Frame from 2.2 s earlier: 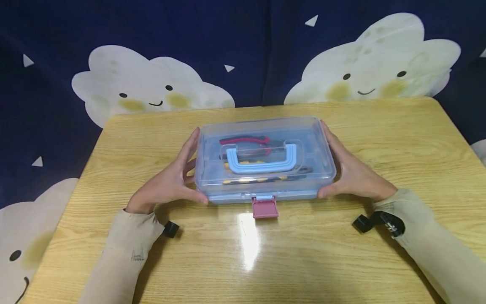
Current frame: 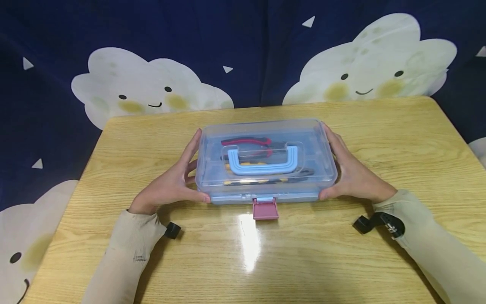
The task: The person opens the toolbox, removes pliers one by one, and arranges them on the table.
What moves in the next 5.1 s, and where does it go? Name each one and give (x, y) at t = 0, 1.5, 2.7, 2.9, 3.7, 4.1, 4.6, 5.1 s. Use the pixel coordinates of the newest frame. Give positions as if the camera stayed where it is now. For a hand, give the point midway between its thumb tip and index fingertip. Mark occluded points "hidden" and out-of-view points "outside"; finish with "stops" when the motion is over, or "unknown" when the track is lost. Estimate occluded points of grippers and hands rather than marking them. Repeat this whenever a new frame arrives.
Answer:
left hand: (207, 163) (208, 159) (203, 145) (201, 142) (199, 134) (200, 129) (201, 132) (202, 139)
right hand: (322, 162) (322, 155) (323, 140) (324, 138) (326, 142) (330, 142) (334, 140) (338, 143)

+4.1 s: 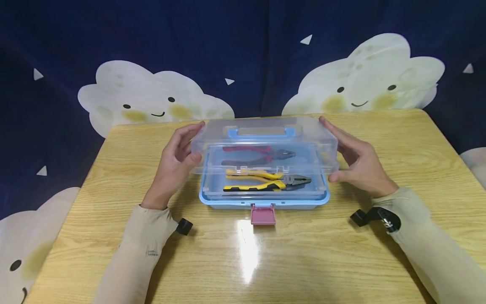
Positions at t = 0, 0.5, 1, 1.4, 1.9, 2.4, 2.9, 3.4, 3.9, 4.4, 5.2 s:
left hand: (203, 138) (204, 140) (206, 147) (205, 159) (200, 155) (199, 154) (198, 151) (198, 150) (198, 146) (197, 144) (198, 140)

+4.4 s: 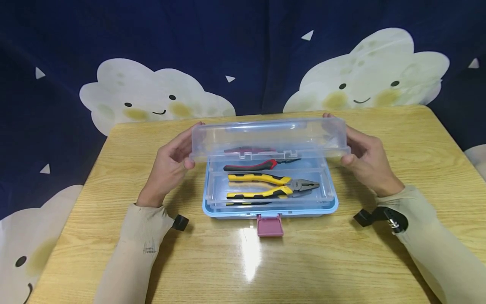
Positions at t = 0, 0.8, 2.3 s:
left hand: (197, 142) (199, 137) (200, 121)
right hand: (336, 139) (336, 132) (332, 114)

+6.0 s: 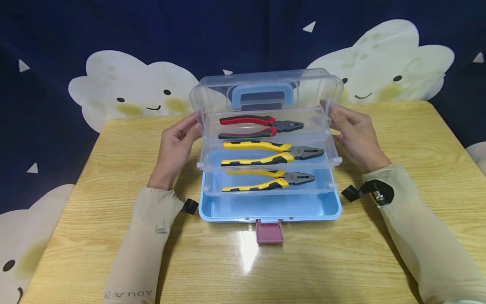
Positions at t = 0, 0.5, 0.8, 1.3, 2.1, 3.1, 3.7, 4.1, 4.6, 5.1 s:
left hand: (203, 117) (206, 118) (208, 121) (208, 121) (207, 122) (208, 124) (211, 124) (212, 124) stops
right hand: (328, 108) (326, 105) (325, 107) (324, 109) (323, 111) (320, 115) (317, 117) (315, 117) (316, 120) (314, 124)

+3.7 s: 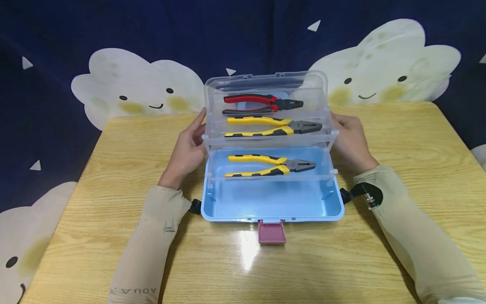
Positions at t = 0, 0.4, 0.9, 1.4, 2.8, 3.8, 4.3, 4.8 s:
left hand: (213, 123) (214, 123) (215, 125) (216, 126) (217, 129) stops
right hand: (320, 116) (319, 117) (319, 120) (318, 124) (316, 128) stops

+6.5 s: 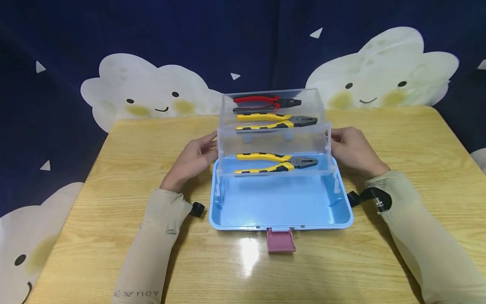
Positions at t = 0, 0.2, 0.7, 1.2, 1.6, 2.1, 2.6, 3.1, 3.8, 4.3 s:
left hand: (224, 138) (224, 138) (223, 138) (216, 139) (219, 147) (220, 152) stops
right hand: (322, 136) (322, 136) (321, 136) (321, 137) (323, 135) (321, 135) (324, 135) (339, 123) (343, 117) (334, 124)

